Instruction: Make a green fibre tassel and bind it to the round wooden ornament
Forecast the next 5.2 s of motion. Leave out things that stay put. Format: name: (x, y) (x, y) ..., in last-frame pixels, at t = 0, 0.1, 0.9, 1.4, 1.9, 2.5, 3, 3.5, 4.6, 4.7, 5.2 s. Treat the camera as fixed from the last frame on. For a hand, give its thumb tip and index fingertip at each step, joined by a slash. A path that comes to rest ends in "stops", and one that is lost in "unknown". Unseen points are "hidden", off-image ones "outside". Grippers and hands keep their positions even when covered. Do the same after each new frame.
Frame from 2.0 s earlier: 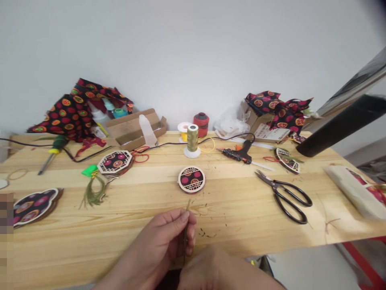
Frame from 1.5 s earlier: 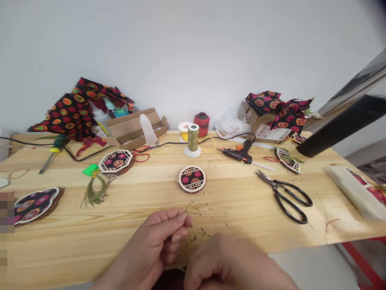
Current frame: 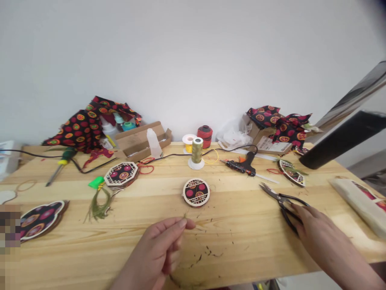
green fibre bundle: (180, 229) (178, 231) (182, 236) (185, 246) (185, 246) (185, 248) (168, 238) (167, 235) (177, 239) (177, 239) (187, 244)
black-handled scissors: (285, 204) (285, 204) (248, 249) (231, 250) (228, 249) (227, 247) (232, 259) outside (285, 215) stops
left hand: (189, 219)/(193, 227) (189, 219)/(192, 228) (191, 223)/(196, 229) (196, 230)/(202, 238) (196, 233)/(202, 243) (194, 234)/(201, 244) (176, 217)/(181, 221) (176, 215)/(181, 217) (185, 215)/(188, 224) (185, 214)/(187, 222) (195, 212)/(198, 221)
right hand: (298, 218)/(291, 205) (298, 217)/(292, 201) (249, 284)/(241, 270) (223, 281)/(231, 266) (220, 278)/(236, 268) (223, 272)/(228, 280) (234, 289)/(244, 288) outside (279, 217)/(290, 226) (284, 219)/(290, 226) (229, 226)/(226, 221)

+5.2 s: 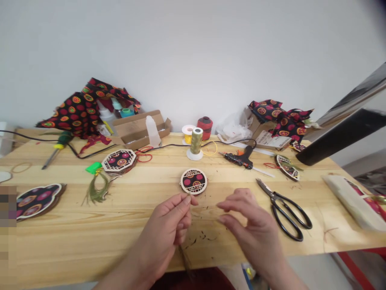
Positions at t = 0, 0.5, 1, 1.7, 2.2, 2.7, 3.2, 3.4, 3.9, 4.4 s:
green fibre bundle: (183, 227) (185, 227) (179, 228) (194, 213) (196, 211) (199, 214) stops
left hand: (192, 198)/(194, 206) (193, 201)/(197, 208) (190, 199)/(195, 204) (200, 206)/(208, 219) (198, 209)/(202, 224) (201, 211)/(203, 230) (203, 212)/(209, 224) (201, 209)/(207, 224) (203, 208)/(209, 225) (204, 211)/(207, 228)
right hand: (224, 212)/(222, 208) (195, 222)/(193, 223) (198, 241)/(198, 251) (203, 207)/(201, 212) (204, 205)/(200, 199) (203, 215)/(198, 204) (205, 207)/(206, 207) (204, 212)/(208, 216) (203, 214)/(204, 216) (204, 210)/(204, 208)

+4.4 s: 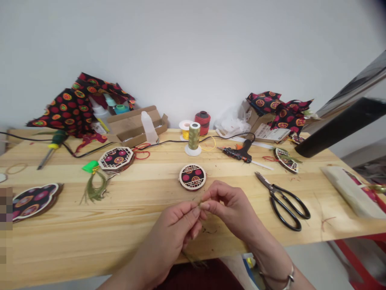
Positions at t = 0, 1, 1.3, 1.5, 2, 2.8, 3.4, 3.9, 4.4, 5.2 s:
green fibre bundle: (198, 209) (201, 214) (197, 209) (202, 211) (202, 211) (203, 213) (220, 199) (211, 214) (199, 230) (193, 226)
left hand: (202, 205)/(206, 222) (205, 213)/(212, 228) (197, 205)/(205, 220) (203, 209)/(205, 226) (203, 210)/(208, 224) (204, 211)/(210, 225) (194, 204)/(203, 198) (204, 222)/(221, 248) (204, 218)/(202, 236) (198, 208)/(202, 215)
right hand: (202, 204)/(202, 203) (202, 210)/(206, 216) (203, 204)/(208, 211) (204, 203)/(209, 210) (208, 202)/(200, 199) (211, 196)/(216, 204) (247, 180)/(250, 189) (222, 207)/(220, 218) (199, 260)/(203, 272) outside

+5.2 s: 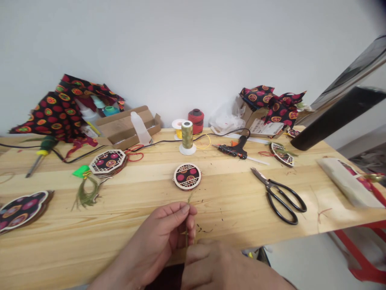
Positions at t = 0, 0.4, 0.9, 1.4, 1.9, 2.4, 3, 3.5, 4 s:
green fibre bundle: (186, 227) (183, 222) (184, 220) (164, 196) (214, 216) (203, 216) (191, 207) (209, 222) (209, 224)
left hand: (191, 208)/(195, 215) (191, 209)/(194, 214) (192, 207)/(194, 212) (173, 172)/(179, 177) (218, 218)/(225, 234) (212, 210)/(213, 220) (195, 198)/(199, 210) (213, 222)/(215, 240) (214, 222)/(215, 238)
right hand: outside outside outside (257, 203)/(253, 206) (207, 193)/(199, 191) (221, 170)/(219, 176) (211, 177)/(206, 181) (185, 189)/(177, 165) (185, 187)/(178, 169)

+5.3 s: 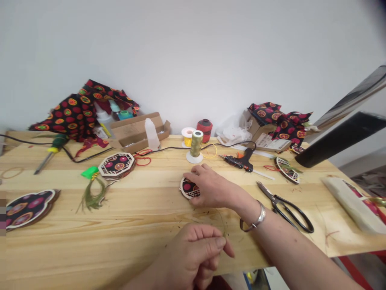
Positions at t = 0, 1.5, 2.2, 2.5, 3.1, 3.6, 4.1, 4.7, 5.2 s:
green fibre bundle: (223, 238) (220, 240) (211, 236) (227, 175) (199, 195) (193, 196) (185, 232) (184, 252) (183, 251)
black-handled scissors: (282, 206) (282, 206) (283, 207) (286, 208) (305, 214) (305, 214) (286, 207) (274, 217) (247, 250)
round wooden lattice ornament: (191, 188) (194, 187) (204, 188) (204, 188) (204, 188) (195, 185) (181, 181) stops
left hand: (228, 238)/(228, 253) (224, 237)/(227, 254) (225, 212)/(231, 224) (236, 159)/(244, 164) (200, 162)/(211, 166) (193, 164)/(203, 170) (189, 199)/(191, 208) (195, 216)/(200, 226) (193, 216)/(196, 227)
right hand: (194, 198)/(184, 181) (191, 200)/(189, 168) (293, 223)/(288, 207) (288, 219)/(283, 206) (223, 208)/(218, 193) (210, 215)/(206, 199) (276, 211)/(271, 205) (280, 231)/(274, 220) (248, 282)/(236, 262)

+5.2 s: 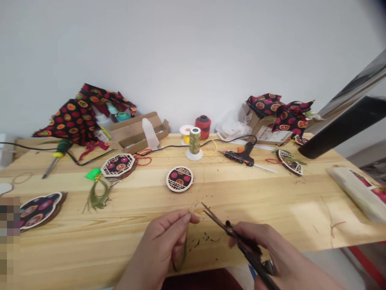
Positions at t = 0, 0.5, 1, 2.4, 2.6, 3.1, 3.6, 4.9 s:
green fibre bundle: (183, 246) (186, 252) (187, 252) (189, 248) (188, 248) (188, 245) (193, 240) (184, 234)
black-handled scissors: (242, 242) (232, 246) (235, 245) (242, 248) (257, 237) (272, 201) (277, 204) (277, 204)
left hand: (192, 212)/(196, 223) (198, 222)/(201, 240) (201, 223)/(205, 237) (204, 209)/(206, 225) (203, 212)/(200, 234) (196, 211)/(193, 230) (197, 210)/(193, 229) unknown
right hand: (247, 274)/(235, 254) (238, 270)/(236, 267) (235, 265)/(237, 274) (230, 264)/(240, 273) (244, 246)/(234, 242) (273, 207)/(276, 207) (214, 215)/(210, 215) (202, 222)/(201, 226)

